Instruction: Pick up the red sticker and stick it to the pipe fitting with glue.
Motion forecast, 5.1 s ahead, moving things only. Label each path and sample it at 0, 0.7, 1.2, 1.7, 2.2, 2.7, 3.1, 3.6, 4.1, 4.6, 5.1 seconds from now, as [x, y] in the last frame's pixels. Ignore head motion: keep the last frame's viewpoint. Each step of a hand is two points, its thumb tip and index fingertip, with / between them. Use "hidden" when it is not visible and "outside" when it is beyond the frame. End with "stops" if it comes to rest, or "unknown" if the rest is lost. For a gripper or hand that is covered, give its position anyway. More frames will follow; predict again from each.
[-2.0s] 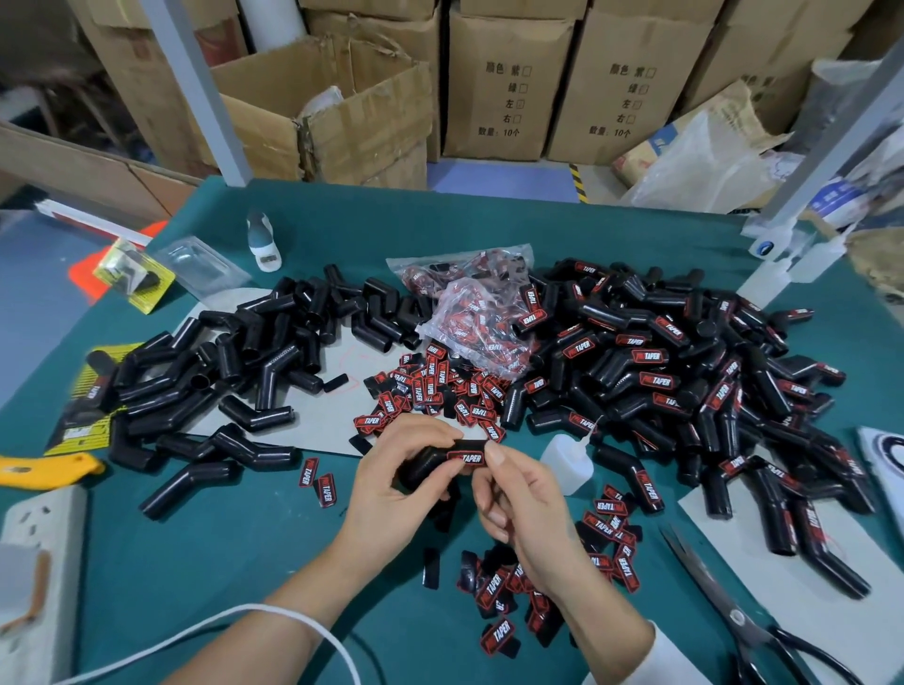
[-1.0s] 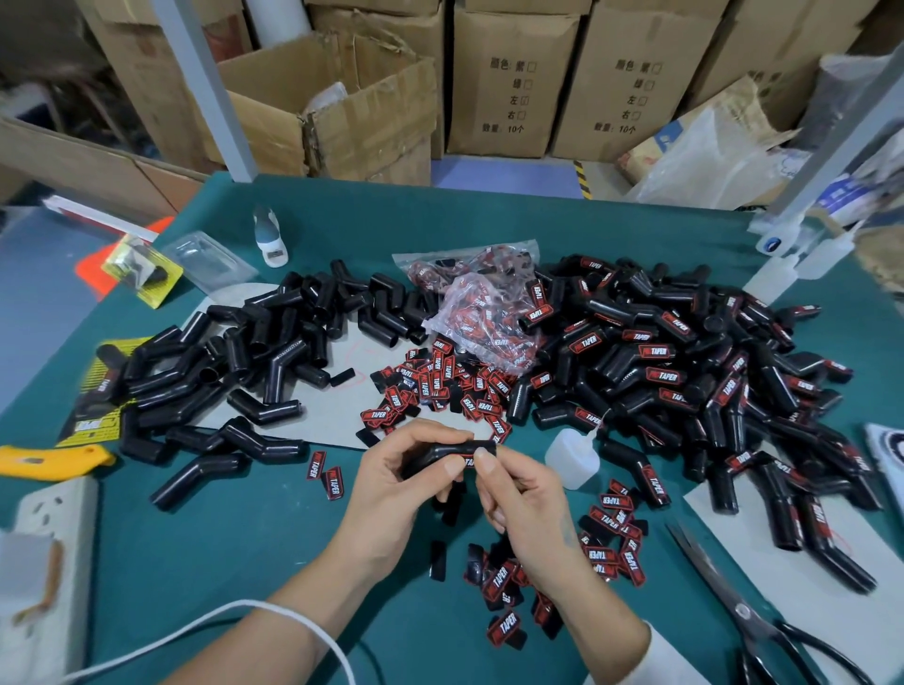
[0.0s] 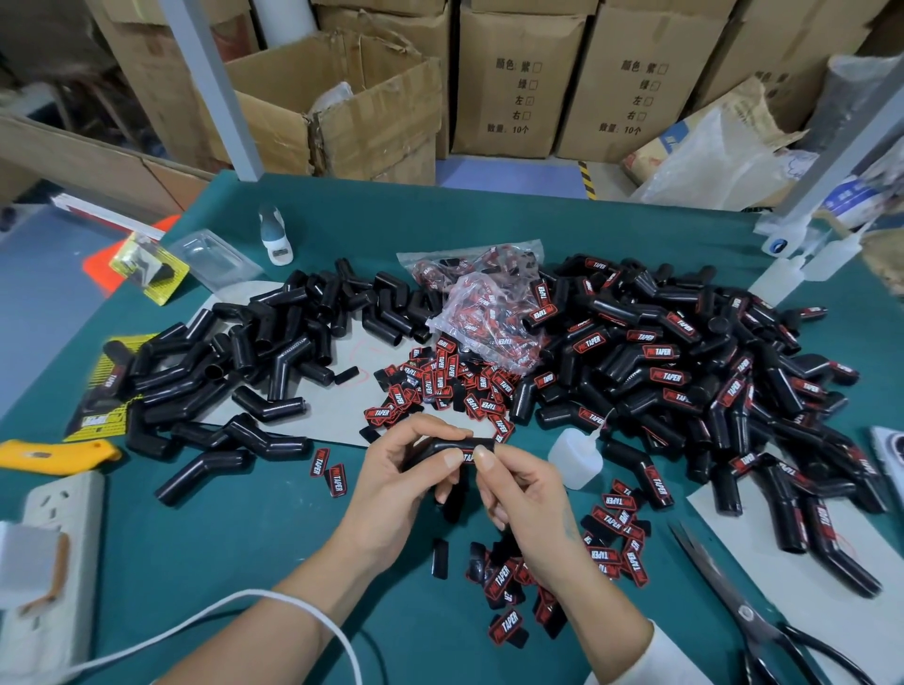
left hand: [462, 455]/[461, 440] [465, 452]/[468, 448] [465, 451]/[474, 441] [470, 455]/[475, 448] [476, 454]/[479, 447] [464, 456]/[477, 445] [460, 459]/[481, 446] [454, 457]/[483, 438] [465, 462]/[471, 437] [465, 460]/[469, 436] [463, 456]/[462, 435]
right hand: [478, 448]/[472, 486] [483, 444]/[483, 489] [488, 444]/[496, 502] [495, 442]/[485, 503] [500, 438]/[485, 498] [509, 438]/[473, 481] [500, 441]/[489, 503] [484, 459]/[467, 474] [476, 461]/[464, 451] [480, 460]/[461, 453] [485, 454]/[460, 457]

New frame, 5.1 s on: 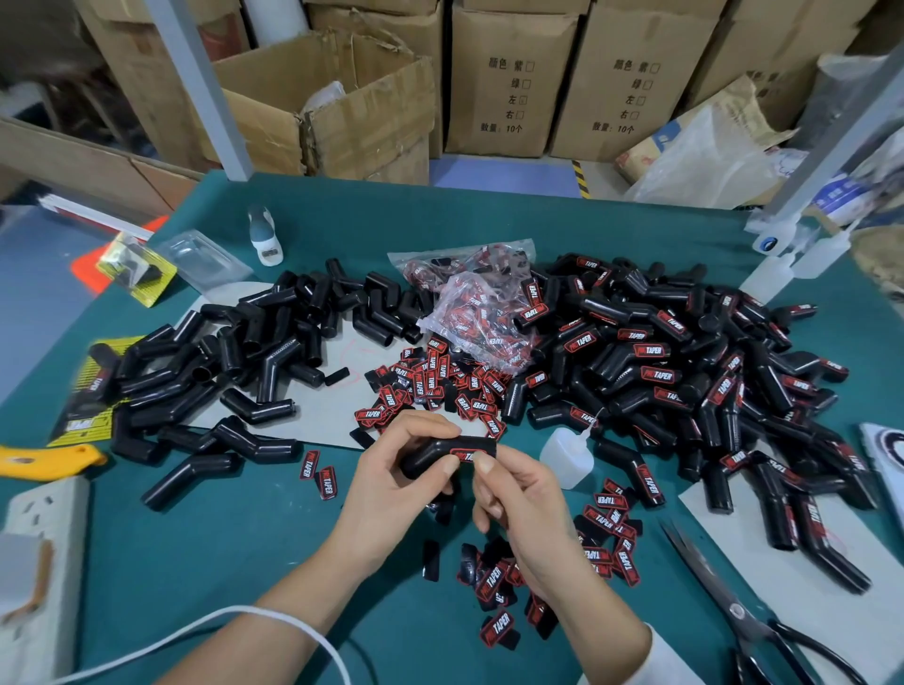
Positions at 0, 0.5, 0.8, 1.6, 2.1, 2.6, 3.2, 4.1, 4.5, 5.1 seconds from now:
black bent pipe fitting with red sticker: [446, 449] [440, 450] [440, 451] [440, 461] stops
left hand: [453, 457]/[452, 436] [448, 455]/[445, 441] [448, 455]/[450, 436] [459, 462]/[462, 454] [457, 461]/[461, 450] [461, 465]/[465, 455] [457, 464]/[467, 455] [444, 462]/[464, 445] stops
right hand: [475, 455]/[450, 458] [469, 456]/[443, 451] [467, 460]/[444, 446] [487, 449]/[454, 495] [476, 455]/[468, 504] [477, 458]/[473, 512] [488, 453]/[471, 513] [497, 450]/[457, 492] [505, 441]/[440, 466] [515, 435]/[445, 459]

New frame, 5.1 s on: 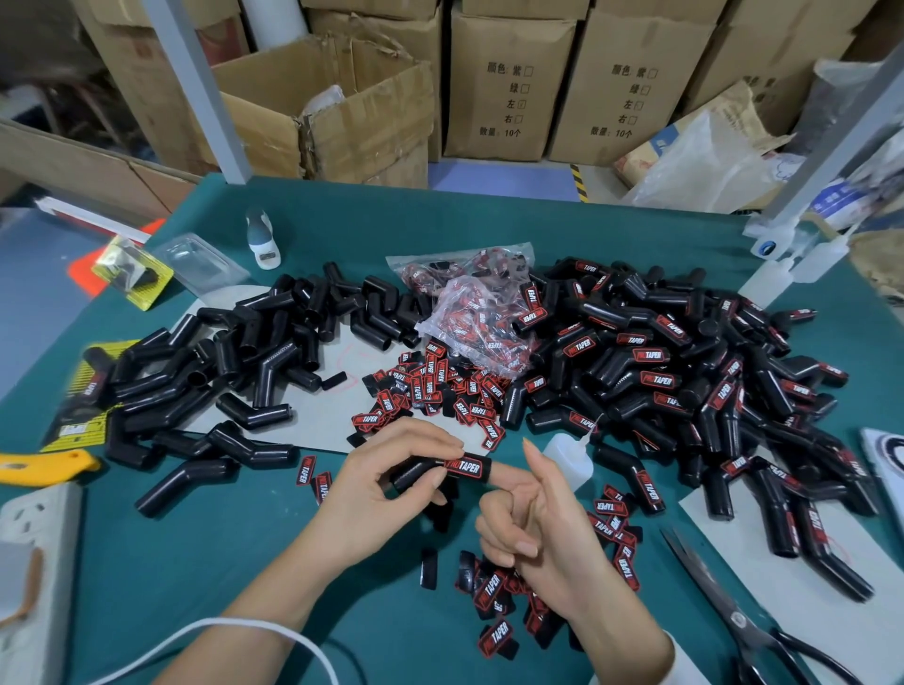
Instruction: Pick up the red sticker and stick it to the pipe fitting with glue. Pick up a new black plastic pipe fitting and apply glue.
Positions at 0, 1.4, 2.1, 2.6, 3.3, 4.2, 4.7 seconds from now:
black bent pipe fitting with red sticker: [439, 468] [439, 473] [440, 475] [534, 453] [563, 398] stops
plain black bent pipe fitting: [302, 379] [302, 379] [302, 379] [302, 379] [302, 379] [325, 370] [420, 444]
left hand: [440, 467]/[458, 449] [463, 481]/[456, 455] [455, 473]/[465, 469] [401, 423]/[425, 408] [406, 441]/[430, 430] [317, 372]/[313, 354] [398, 422]/[400, 416]
right hand: [514, 441]/[444, 465] [499, 456]/[502, 529] [479, 467]/[457, 483] [582, 472]/[571, 462] [597, 407]/[608, 388] [456, 486]/[441, 452] [443, 486]/[444, 433]

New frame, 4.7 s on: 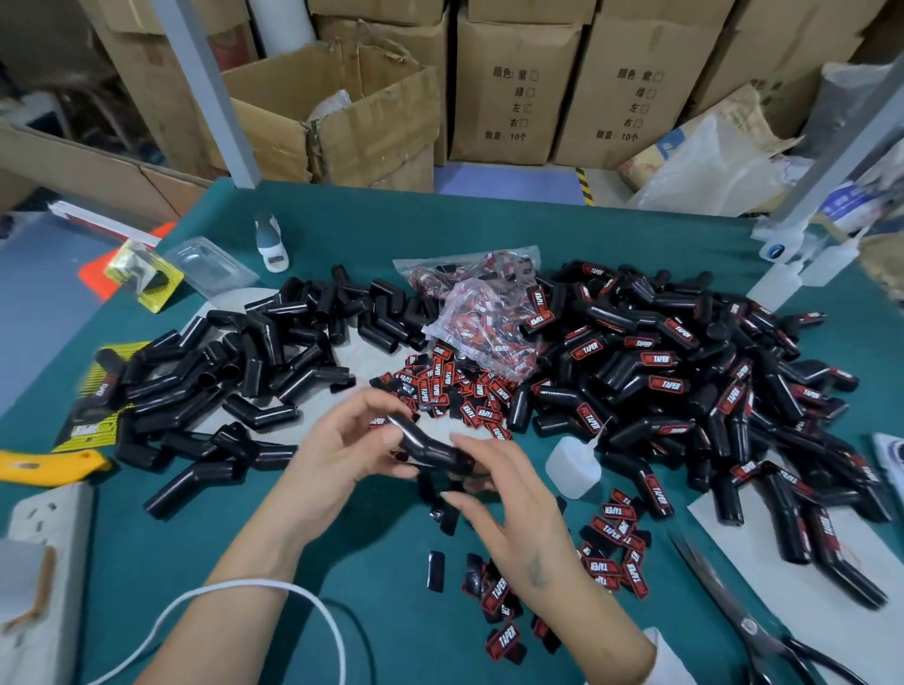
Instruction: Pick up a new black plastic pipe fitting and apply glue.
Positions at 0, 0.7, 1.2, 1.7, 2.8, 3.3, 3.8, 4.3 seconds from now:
plain black bent pipe fitting: [428, 446] [440, 450] [443, 448] [450, 467] [448, 462] [413, 442] [396, 427] [394, 429]
white plastic glue bottle: [573, 466] [573, 466] [567, 462] [581, 432] [590, 440] [588, 435] [561, 443] [557, 446]
left hand: [406, 424]/[408, 418] [431, 452]/[454, 421] [439, 453]/[452, 405] [455, 482]/[458, 416] [460, 478]/[450, 416] [428, 442]/[448, 424] [425, 442]/[435, 433] [420, 447]/[428, 440]
right hand: [450, 489]/[452, 435] [592, 488]/[574, 470] [557, 477]/[569, 457] [570, 445]/[573, 413] [584, 461]/[592, 429] [595, 428]/[581, 429] [563, 434]/[553, 436] [558, 432]/[552, 442]

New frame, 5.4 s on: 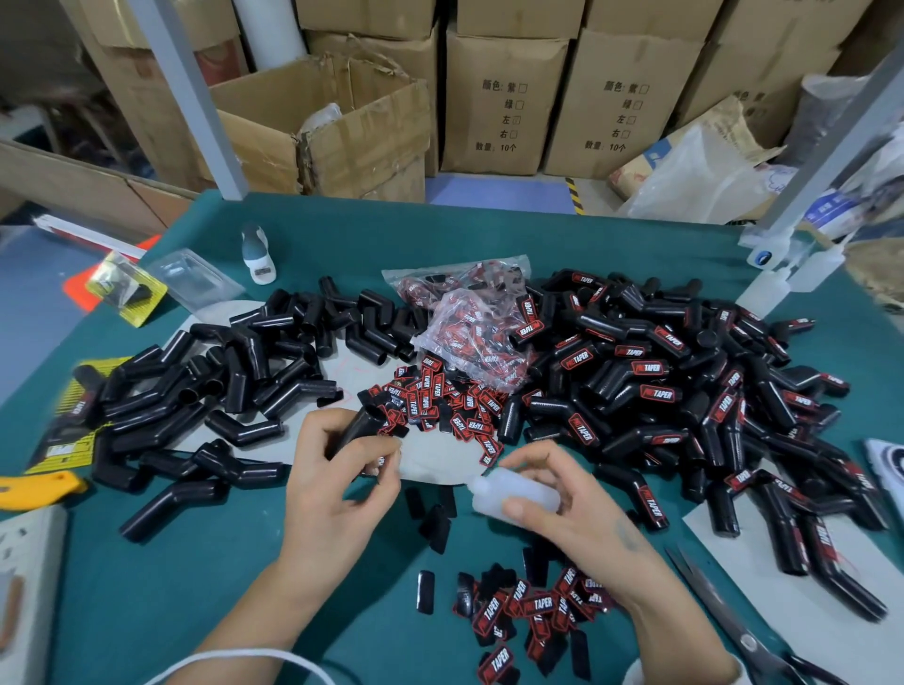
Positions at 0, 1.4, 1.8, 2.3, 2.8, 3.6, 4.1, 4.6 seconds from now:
plain black bent pipe fitting: [355, 434] [344, 415] [375, 434] [385, 463] [431, 471] [417, 459] [426, 460] [427, 460]
white plastic glue bottle: [514, 496] hidden [492, 493] [508, 487] [557, 467] [576, 454] stops
left hand: [389, 451]/[399, 441] [379, 442]/[366, 452] [397, 463]/[410, 453] [426, 473]/[428, 461] [433, 480]/[443, 433] [424, 470]/[426, 429] [427, 471]/[432, 437] [429, 475]/[433, 438]
right hand: [502, 501]/[501, 463] [469, 463]/[441, 451] [467, 473]/[448, 431] [476, 520]/[495, 449] [545, 464]/[557, 431] [579, 451]/[569, 433] [575, 460]/[568, 439] [576, 461]/[568, 441]

